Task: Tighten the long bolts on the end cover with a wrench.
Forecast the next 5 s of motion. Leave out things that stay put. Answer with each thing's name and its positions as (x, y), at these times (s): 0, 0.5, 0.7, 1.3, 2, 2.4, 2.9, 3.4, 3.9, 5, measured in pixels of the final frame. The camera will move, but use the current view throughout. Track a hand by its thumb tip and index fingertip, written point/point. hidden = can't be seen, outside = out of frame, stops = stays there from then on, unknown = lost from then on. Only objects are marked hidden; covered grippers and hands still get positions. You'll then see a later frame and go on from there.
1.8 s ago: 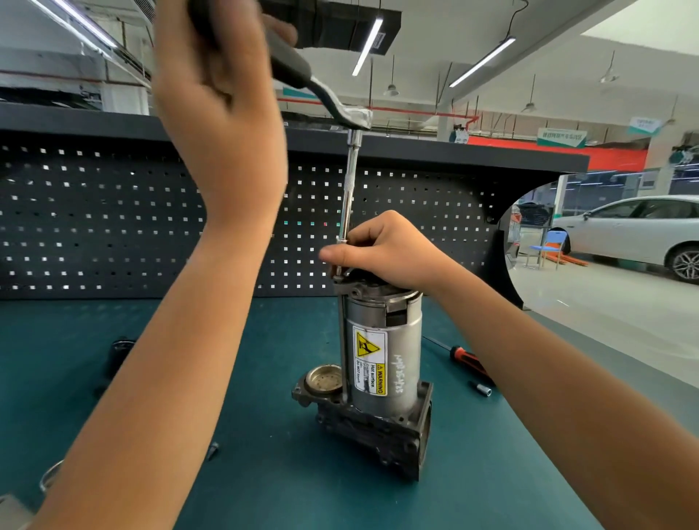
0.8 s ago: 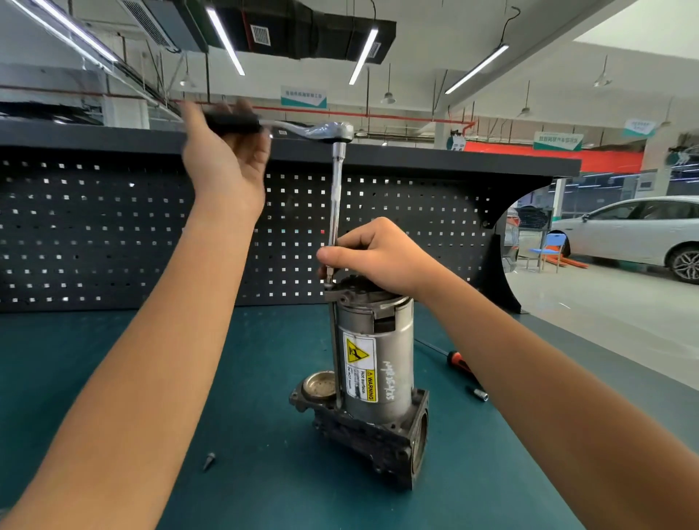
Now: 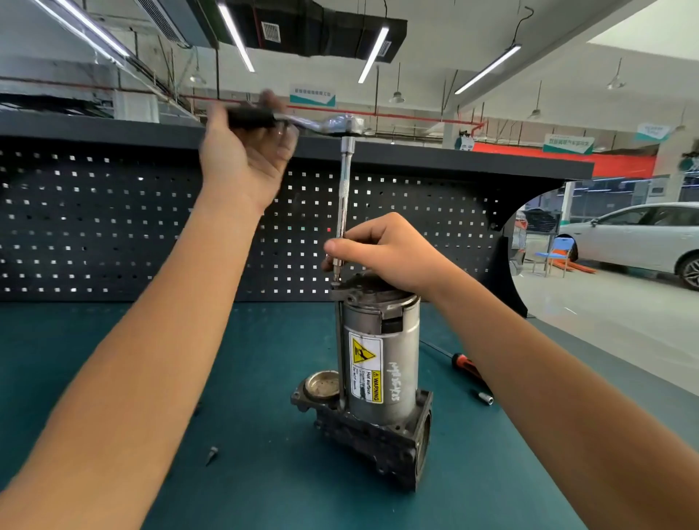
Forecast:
ratchet wrench with extension bar: (341, 126) (258, 72) (208, 180) (218, 524) outside stops
silver cylindrical motor assembly: (379, 377) (379, 381) (379, 379) (377, 381) (379, 383) (386, 378) (371, 372) (346, 376) (347, 383) (345, 383)
left hand: (223, 100)/(267, 98) (141, 63)/(174, 73) (56, 162)/(95, 163) (120, 433)/(139, 433) (240, 453)/(235, 413) (410, 307)/(370, 262) (368, 286)/(367, 267) (337, 261)/(354, 271) (321, 264)/(341, 271) (336, 306)/(346, 271)
right hand: (323, 241)/(325, 263) (303, 299)/(325, 301) (310, 291)/(335, 298) (307, 231)/(348, 285) (347, 178)/(327, 238) (479, 218)/(434, 222) (369, 449)/(381, 440) (319, 496)/(357, 436) (306, 330)/(340, 261) (365, 295)/(343, 258)

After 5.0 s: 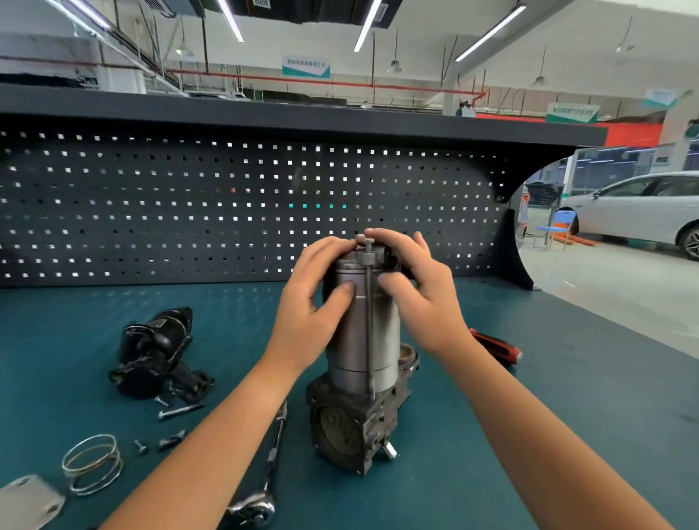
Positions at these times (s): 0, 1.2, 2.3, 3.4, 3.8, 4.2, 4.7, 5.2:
ratchet wrench with extension bar: (255, 508) (255, 508) (244, 513) (218, 181) (208, 59) (264, 74) (178, 58) (319, 217)
left hand: (350, 280)/(360, 244) (301, 295)/(310, 246) outside/(172, 511) unknown
right hand: (380, 269)/(356, 230) (341, 302)/(359, 233) (369, 186)/(340, 249) (358, 171)/(325, 247) (366, 161)/(320, 243) (339, 194)/(320, 248) (336, 220)/(316, 220) (337, 206)/(327, 178)

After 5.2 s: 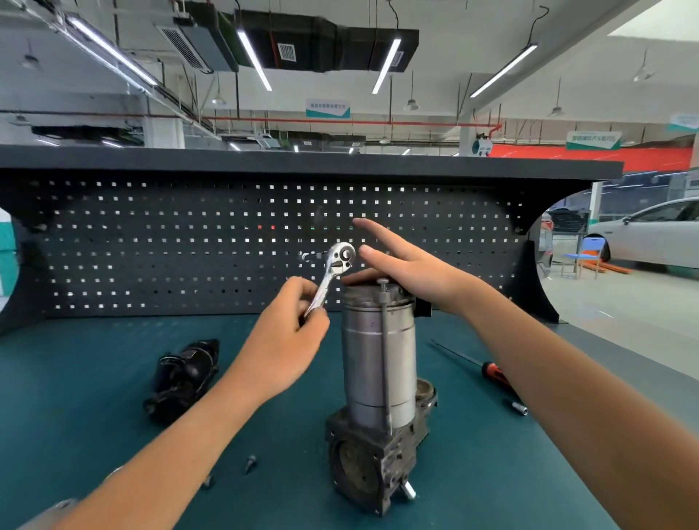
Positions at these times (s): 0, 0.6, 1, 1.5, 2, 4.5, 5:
ratchet wrench with extension bar: (339, 259) (368, 257) (307, 199) (315, 120) (331, 141) (370, 136) (365, 135)
left hand: (317, 306)/(323, 306) (343, 295)/(346, 299) (253, 186)/(256, 208) (254, 111)/(257, 129) (270, 122)/(271, 140) (347, 120)/(300, 144) unknown
right hand: (355, 250)/(346, 223) (356, 271)/(345, 260) (374, 260)/(354, 234) (365, 265)/(346, 259) (356, 276)/(347, 269) (369, 240)/(350, 253) (368, 248)/(367, 266)

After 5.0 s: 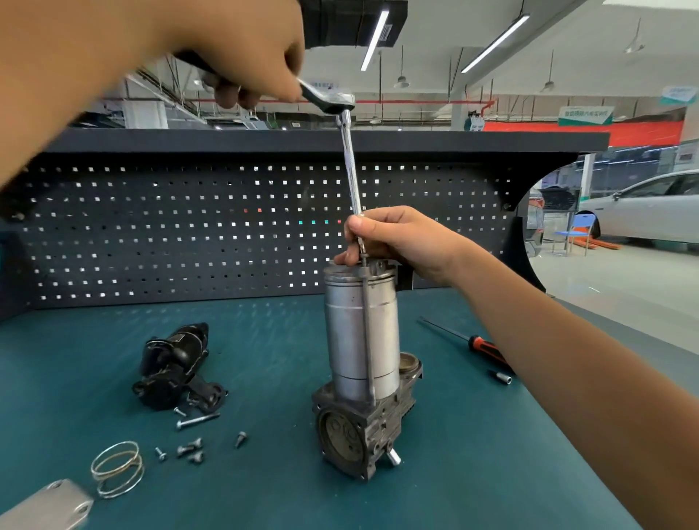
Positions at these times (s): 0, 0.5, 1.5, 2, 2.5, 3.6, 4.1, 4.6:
ratchet wrench with extension bar: (335, 102) (360, 103) (359, 92) (356, 97) (340, 98) (337, 109) (347, 103) (353, 90)
right hand: (346, 222)/(346, 240) (355, 217)/(348, 238) (353, 211)/(336, 225) (354, 216)/(344, 230) (349, 211)/(328, 236) (344, 231)/(342, 251) (352, 217)/(337, 227) (342, 214)/(343, 237)

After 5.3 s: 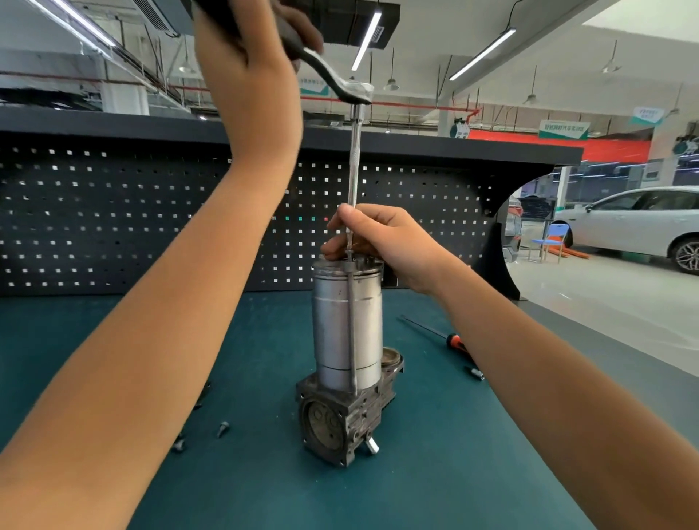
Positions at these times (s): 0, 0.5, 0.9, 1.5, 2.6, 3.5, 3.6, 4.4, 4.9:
ratchet wrench with extension bar: (353, 93) (354, 101) (371, 98) (360, 99) (336, 102) (331, 117) (331, 116) (354, 104) (366, 103)
left hand: outside/(288, 9) (220, 48)/(263, 65) outside/(295, 30) (229, 43)/(278, 63) (206, 71)/(248, 82) (224, 102)/(271, 106) (224, 98)/(269, 105) (240, 36)/(271, 56) (249, 51)/(283, 67)
right hand: (335, 208)/(329, 230) (343, 212)/(335, 231) (338, 211)/(334, 234) (325, 202)/(309, 258) (342, 208)/(320, 216) (342, 211)/(324, 221) (341, 215)/(331, 230) (338, 213)/(332, 237) (343, 213)/(327, 224)

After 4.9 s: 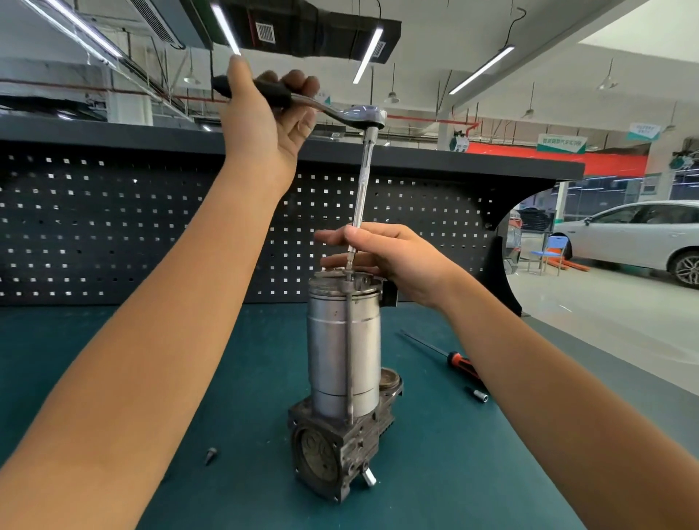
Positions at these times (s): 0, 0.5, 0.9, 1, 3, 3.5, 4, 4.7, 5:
ratchet wrench with extension bar: (365, 117) (343, 128) (360, 137) (343, 112) (356, 111) (336, 123) (355, 114) (364, 113) (351, 120)
left hand: (244, 62)/(279, 79) (237, 48)/(264, 71) (375, 25)/(361, 57) (334, 11)/(337, 33) (249, 10)/(282, 38) (236, 104)/(259, 109) (233, 35)/(256, 47) (265, 13)/(285, 27) (239, 74)/(271, 79)
right hand: (340, 230)/(323, 242) (342, 224)/(319, 238) (338, 226)/(334, 249) (335, 221)/(335, 250) (357, 238)/(327, 237) (356, 237)/(327, 239) (359, 236)/(325, 235) (332, 240)/(327, 242) (341, 232)/(324, 236)

